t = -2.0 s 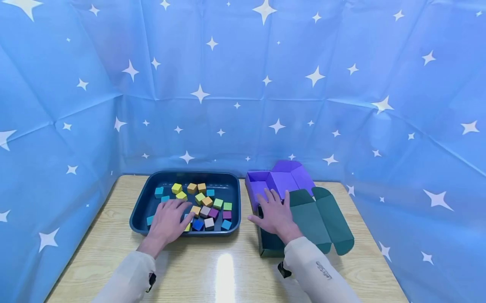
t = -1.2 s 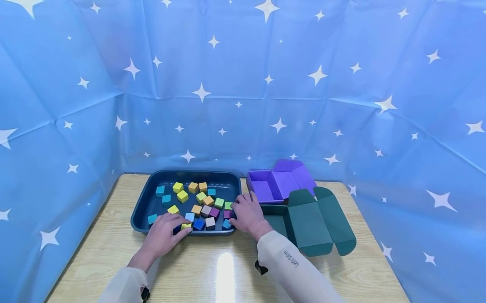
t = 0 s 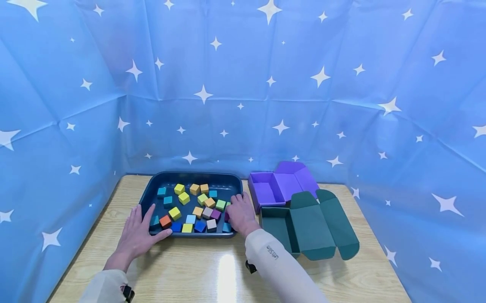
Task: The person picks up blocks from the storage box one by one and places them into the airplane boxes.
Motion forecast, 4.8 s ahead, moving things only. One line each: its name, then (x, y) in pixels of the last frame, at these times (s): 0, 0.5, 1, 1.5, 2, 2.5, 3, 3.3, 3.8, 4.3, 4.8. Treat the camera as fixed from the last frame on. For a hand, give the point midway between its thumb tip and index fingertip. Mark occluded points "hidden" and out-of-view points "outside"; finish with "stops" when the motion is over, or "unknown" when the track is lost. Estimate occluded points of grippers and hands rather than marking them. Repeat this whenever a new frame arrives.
purple block: (227, 216) (227, 216) (241, 206) (257, 196) (272, 204) (270, 212) (266, 215) (266, 215) (265, 216) (265, 219) (266, 222)
right hand: (235, 216) (235, 214) (240, 206) (262, 201) (278, 207) (276, 213) (273, 215) (272, 215) stops

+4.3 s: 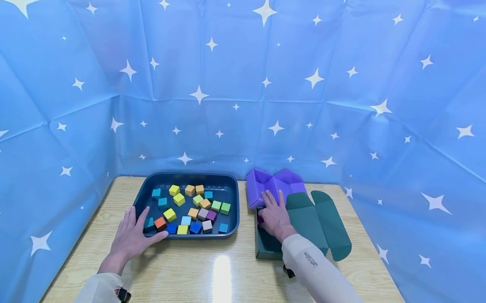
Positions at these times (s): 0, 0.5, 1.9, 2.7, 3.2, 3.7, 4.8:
teal block: (223, 228) (223, 228) (222, 229) (222, 228) (229, 210) (254, 206) (273, 217)
right hand: (267, 221) (266, 219) (226, 229) (226, 227) (232, 213) (256, 209) (276, 220)

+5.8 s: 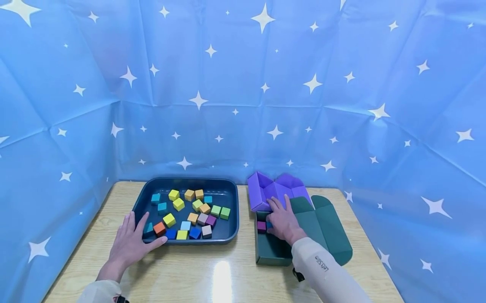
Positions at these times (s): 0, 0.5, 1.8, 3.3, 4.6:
purple block: (211, 221) (211, 221) (211, 221) (210, 218) (278, 218)
right hand: (274, 227) (274, 223) (220, 220) (219, 217) (284, 220)

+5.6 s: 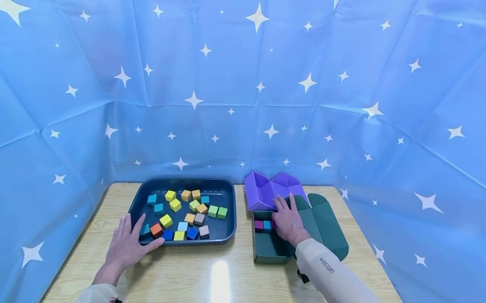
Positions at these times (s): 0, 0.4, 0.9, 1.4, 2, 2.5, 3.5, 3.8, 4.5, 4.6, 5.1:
light green block: (222, 213) (222, 213) (222, 213) (222, 213) (222, 213) (220, 212) (221, 209) (229, 208) (258, 209) (261, 211) (265, 227)
right hand: (283, 223) (284, 223) (271, 211) (236, 211) (229, 213) (226, 212) (227, 211) (235, 210) (263, 212) (267, 214) (270, 229)

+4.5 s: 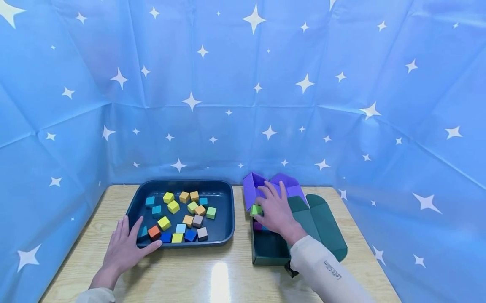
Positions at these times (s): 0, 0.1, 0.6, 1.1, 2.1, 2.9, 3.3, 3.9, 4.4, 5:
light green block: (256, 210) (259, 213) (264, 228) (258, 231) stops
right hand: (261, 213) (265, 215) (269, 231) (265, 233) (263, 233) (235, 220) (214, 223) (208, 231) (208, 232) (213, 231)

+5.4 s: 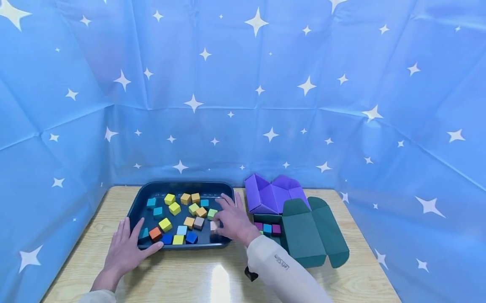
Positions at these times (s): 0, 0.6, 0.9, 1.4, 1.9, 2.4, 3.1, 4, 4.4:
pale pink block: (213, 226) (241, 218) (251, 217) (266, 227) (267, 233) stops
right hand: (219, 228) (249, 221) (259, 223) (273, 232) (276, 237) (275, 237) (278, 235) (237, 222) (221, 215)

